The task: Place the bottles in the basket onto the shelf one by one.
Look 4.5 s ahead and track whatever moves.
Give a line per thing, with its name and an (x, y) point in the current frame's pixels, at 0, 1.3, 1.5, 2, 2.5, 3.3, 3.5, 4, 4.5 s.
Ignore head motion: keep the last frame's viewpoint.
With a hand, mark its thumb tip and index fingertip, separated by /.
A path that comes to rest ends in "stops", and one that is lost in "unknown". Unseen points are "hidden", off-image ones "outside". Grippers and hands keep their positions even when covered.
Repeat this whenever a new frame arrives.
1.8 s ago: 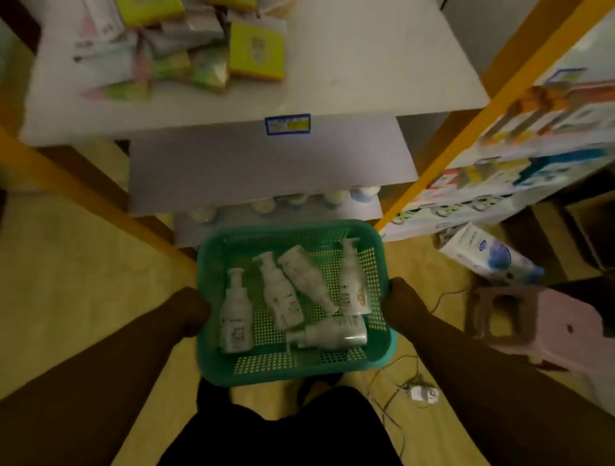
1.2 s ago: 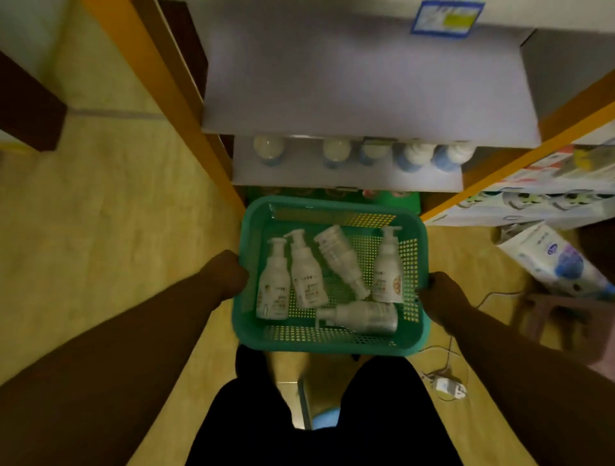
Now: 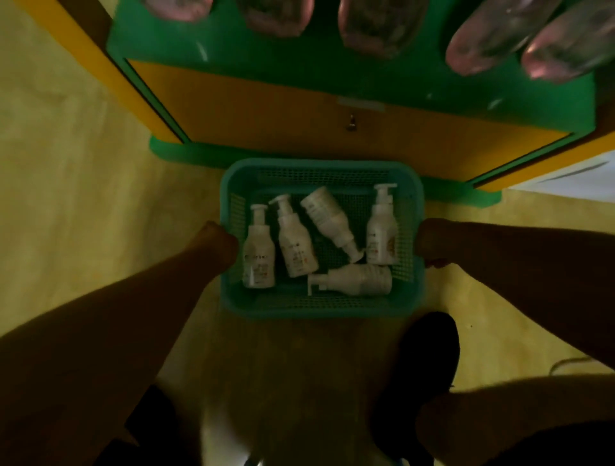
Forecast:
white pump bottle: (258, 252) (271, 234) (257, 209) outside hidden hidden hidden hidden hidden
left hand: (230, 235)/(224, 238) (291, 239)/(249, 213) (278, 225)/(230, 191) (303, 57)/outside unknown
right hand: (418, 254)/(422, 260) (369, 238)/(387, 197) (331, 223)/(332, 214) (274, 60)/(254, 28) unknown

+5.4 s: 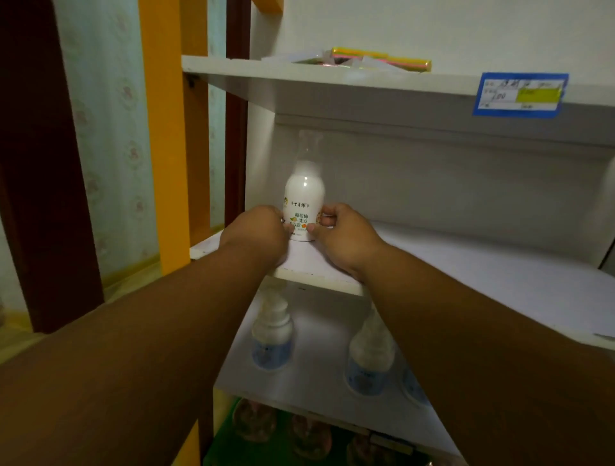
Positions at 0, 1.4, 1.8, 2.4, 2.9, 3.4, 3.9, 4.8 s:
white pump bottle: outside outside outside outside outside outside outside (474, 217)
left hand: (292, 226)/(284, 223) outside unknown
right hand: (309, 224)/(318, 209) outside unknown

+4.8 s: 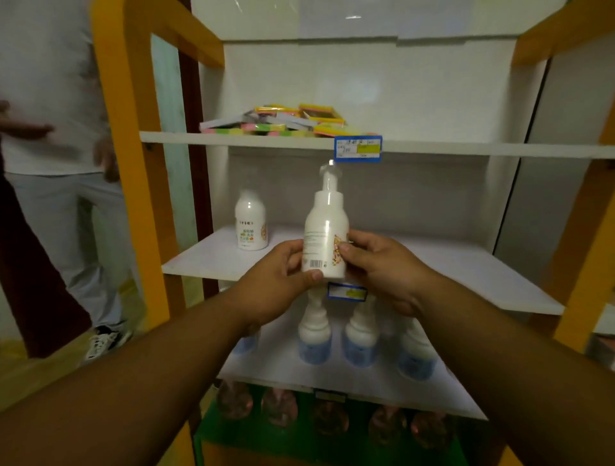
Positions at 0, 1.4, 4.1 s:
white pump bottle: (326, 231) (305, 221) hidden
left hand: (320, 276)/(317, 246) (303, 242)/(298, 237) outside
right hand: (339, 247)/(328, 238) (319, 247)/(323, 234) outside

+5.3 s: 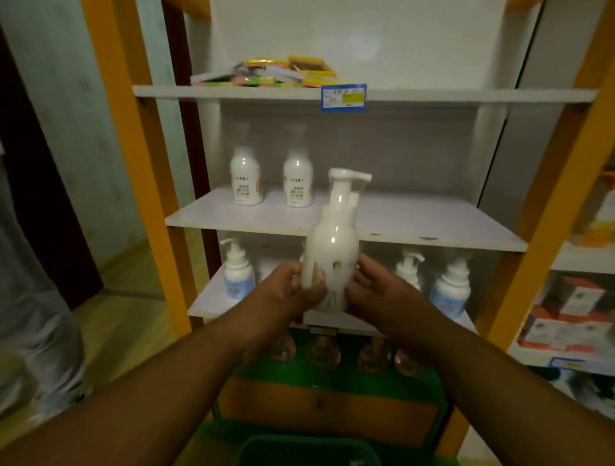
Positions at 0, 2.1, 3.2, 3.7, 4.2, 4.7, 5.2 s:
white pump bottle: (332, 250) (352, 179) stops
left hand: (323, 283)/(322, 273) (332, 208)/(333, 203) (283, 258)/(295, 230) outside/(299, 461) outside outside outside
right hand: (342, 287)/(333, 253) (347, 201)/(352, 191) (391, 256)/(387, 234) outside outside outside outside

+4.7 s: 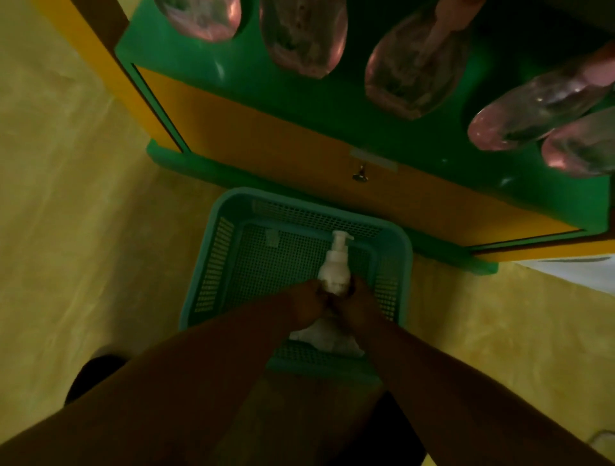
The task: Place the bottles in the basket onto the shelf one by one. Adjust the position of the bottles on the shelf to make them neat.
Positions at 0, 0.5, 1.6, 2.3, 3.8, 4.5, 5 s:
white pump bottle: (335, 272) (324, 258) hidden hidden hidden hidden hidden
left hand: (327, 294)/(327, 299) (302, 278)/(312, 279) unknown
right hand: (324, 285)/(326, 284) (318, 277)/(329, 253) unknown

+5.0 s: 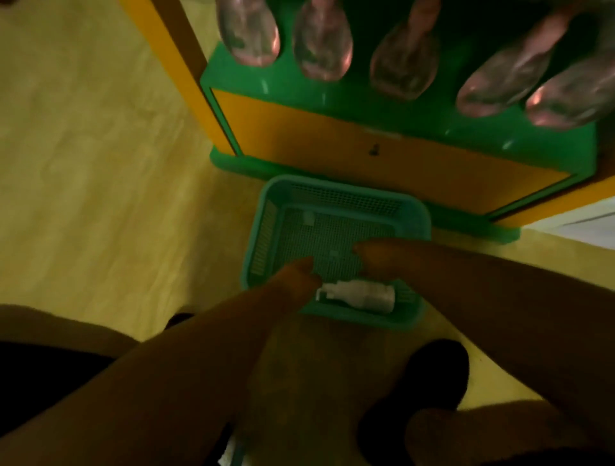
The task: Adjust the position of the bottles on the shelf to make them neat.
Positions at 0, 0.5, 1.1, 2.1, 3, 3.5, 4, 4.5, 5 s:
white pump bottle: (361, 295) (346, 278) (386, 62) hidden hidden hidden hidden hidden hidden
left hand: (320, 279)/(322, 268) (320, 293)/(321, 282) (376, 198)/(380, 147) unknown
right hand: (357, 272)/(358, 266) (325, 276)/(324, 264) (425, 99)/(367, 79) unknown

